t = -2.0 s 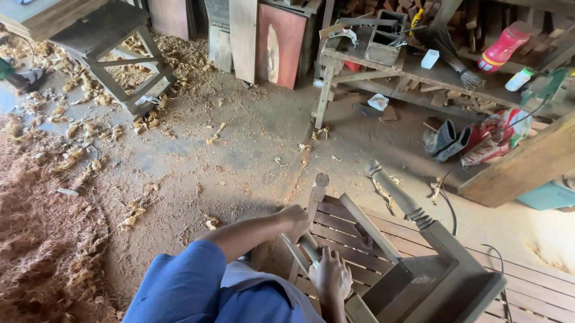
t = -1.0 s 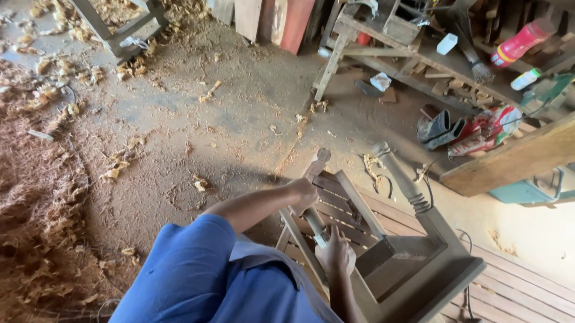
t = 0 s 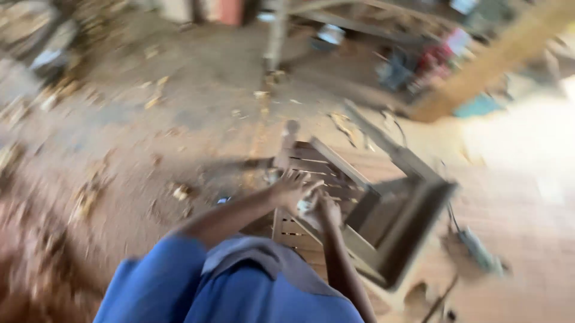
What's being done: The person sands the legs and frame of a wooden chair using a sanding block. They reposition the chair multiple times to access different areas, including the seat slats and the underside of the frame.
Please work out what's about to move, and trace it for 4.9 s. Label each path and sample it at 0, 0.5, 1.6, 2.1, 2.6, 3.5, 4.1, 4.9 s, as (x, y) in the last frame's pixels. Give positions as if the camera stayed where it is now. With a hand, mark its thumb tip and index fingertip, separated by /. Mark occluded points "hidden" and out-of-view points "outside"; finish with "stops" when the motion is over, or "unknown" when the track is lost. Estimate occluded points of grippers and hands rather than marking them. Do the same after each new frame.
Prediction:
wooden chair: (391, 211) (404, 219) (383, 231) (385, 227) (375, 229) (373, 228) stops
piece of sandpaper: (305, 203) (304, 212) (317, 202) (314, 202) (318, 198) (289, 170) (280, 178) (268, 175)
left hand: (296, 215)/(318, 181) (297, 218)/(305, 212) (333, 226)/(340, 221) (313, 206)/(325, 203) (311, 206)/(324, 201) (291, 169)/(285, 171) (274, 179)/(275, 170) (270, 191)/(272, 183)
right hand: (315, 201)/(315, 193) (382, 238)/(399, 234) (388, 230)/(398, 231) stops

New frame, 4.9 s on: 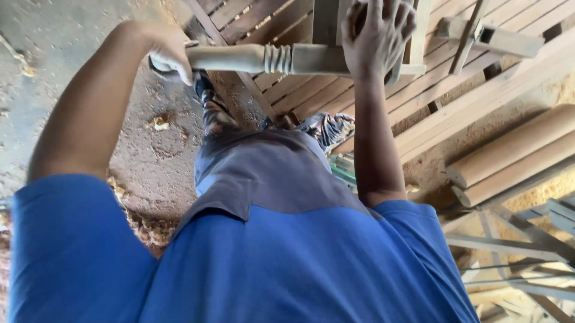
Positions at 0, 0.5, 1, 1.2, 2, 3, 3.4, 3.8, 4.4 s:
wooden chair: (325, 29) (325, 29) (326, 19) (330, 16) outside outside outside outside (334, 3)
piece of sandpaper: (166, 65) (164, 25) (177, 53) (174, 50) (145, 87) (153, 95) (164, 54) (170, 50) (180, 44)
left hand: (187, 82)/(183, 68) (154, 21)/(153, 14) (170, 59)/(169, 44) (164, 71)/(168, 49) (168, 46)/(166, 42) (187, 72)/(150, 49) (194, 69)/(148, 34) (193, 76)/(180, 55) (166, 81)/(164, 26)
right hand: (354, 6)/outside (355, 7)/outside (354, 7)/(362, 1) (355, 3)/outside (359, 10)/(373, 3) (355, 13)/outside (356, 15)/(365, 5) (358, 11)/(366, 2) (357, 23)/(360, 16)

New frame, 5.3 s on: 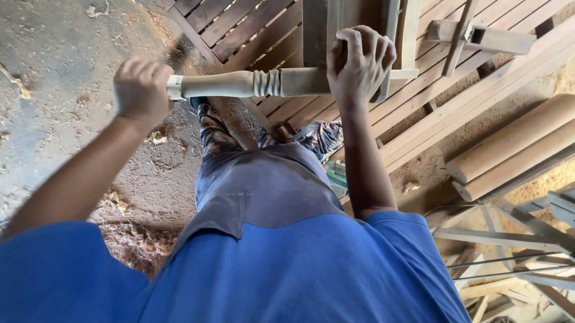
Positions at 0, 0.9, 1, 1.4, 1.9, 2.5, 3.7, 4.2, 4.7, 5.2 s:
wooden chair: (319, 36) (319, 47) (314, 46) (315, 51) (315, 54) (310, 56) (316, 56) (284, 78) (223, 73) (213, 87)
piece of sandpaper: (173, 87) (181, 86) (181, 91) (185, 84) (191, 86) (203, 86) (213, 91) (168, 23) (246, 131) (218, 178)
left hand: (163, 72)/(164, 80) (178, 63)/(172, 69) (176, 65)/(172, 77) (186, 100)/(185, 89) (186, 100)/(180, 94) (242, 69)/(240, 66) (206, 93)/(205, 81) (178, 32)/(185, 34) (175, 94)/(170, 69) (196, 85)/(187, 77)
right hand: (339, 41)/(341, 37) (341, 45)/(344, 41) (340, 47)/(342, 41) (339, 46)/(343, 40) (342, 46)/(347, 35) (337, 48)/(341, 44) (342, 51)/(341, 47) (289, 88)/(305, 76) (250, 134)/(268, 132) (223, 185)/(230, 181)

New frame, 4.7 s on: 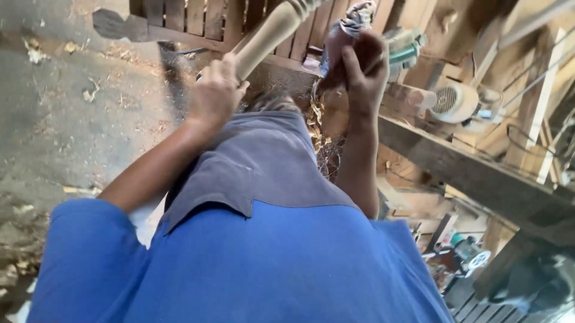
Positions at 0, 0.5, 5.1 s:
wooden chair: (274, 29) (273, 48) hidden
piece of sandpaper: (338, 54) (316, 127) outside
left hand: (247, 82)/(232, 64) (259, 59)/(244, 61) unknown
right hand: (345, 53)/(358, 38) (325, 129)/(326, 123) outside

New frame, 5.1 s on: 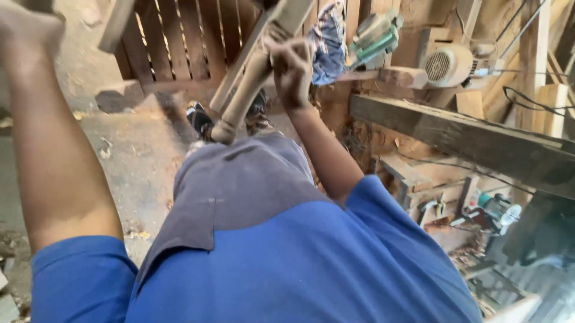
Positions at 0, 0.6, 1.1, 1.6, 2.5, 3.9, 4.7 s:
wooden chair: hidden (287, 16) (297, 15) (250, 58) outside outside outside
piece of sandpaper: (274, 45) (344, 88) (341, 67) (314, 58) (260, 41) hidden hidden
right hand: (265, 37)/(270, 43) (345, 82)/(348, 80) (331, 70)/(334, 62) unknown

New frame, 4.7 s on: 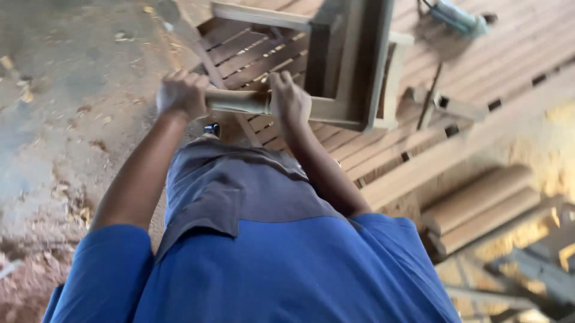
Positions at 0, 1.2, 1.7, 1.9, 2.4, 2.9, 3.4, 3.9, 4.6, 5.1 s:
wooden chair: (332, 63) (325, 45) (331, 35) (334, 35) (332, 38) (336, 54) (332, 62) (329, 100) (300, 98) (330, 76)
piece of sandpaper: hidden (272, 99) (270, 67) (263, 84) (267, 73) (268, 72) (265, 92) (314, 182) (327, 103) (301, 105)
left hand: (211, 93)/(205, 90) (248, 116)/(248, 108) (220, 102)/(221, 92) (219, 98)/(221, 91) (219, 96)/(224, 92) (221, 98)/(225, 90) (223, 99)/(224, 88) (290, 119)/(281, 97) (202, 99)/(193, 84) (200, 105)/(199, 91)
right hand: (278, 87)/(276, 81) (280, 104)/(280, 101) (273, 72)/(273, 77) (270, 85)/(270, 88) (272, 78)/(273, 78) (268, 76)/(274, 75) (276, 97)/(270, 88) (316, 181)/(320, 174) (328, 113)/(333, 98) (306, 111)/(314, 101)

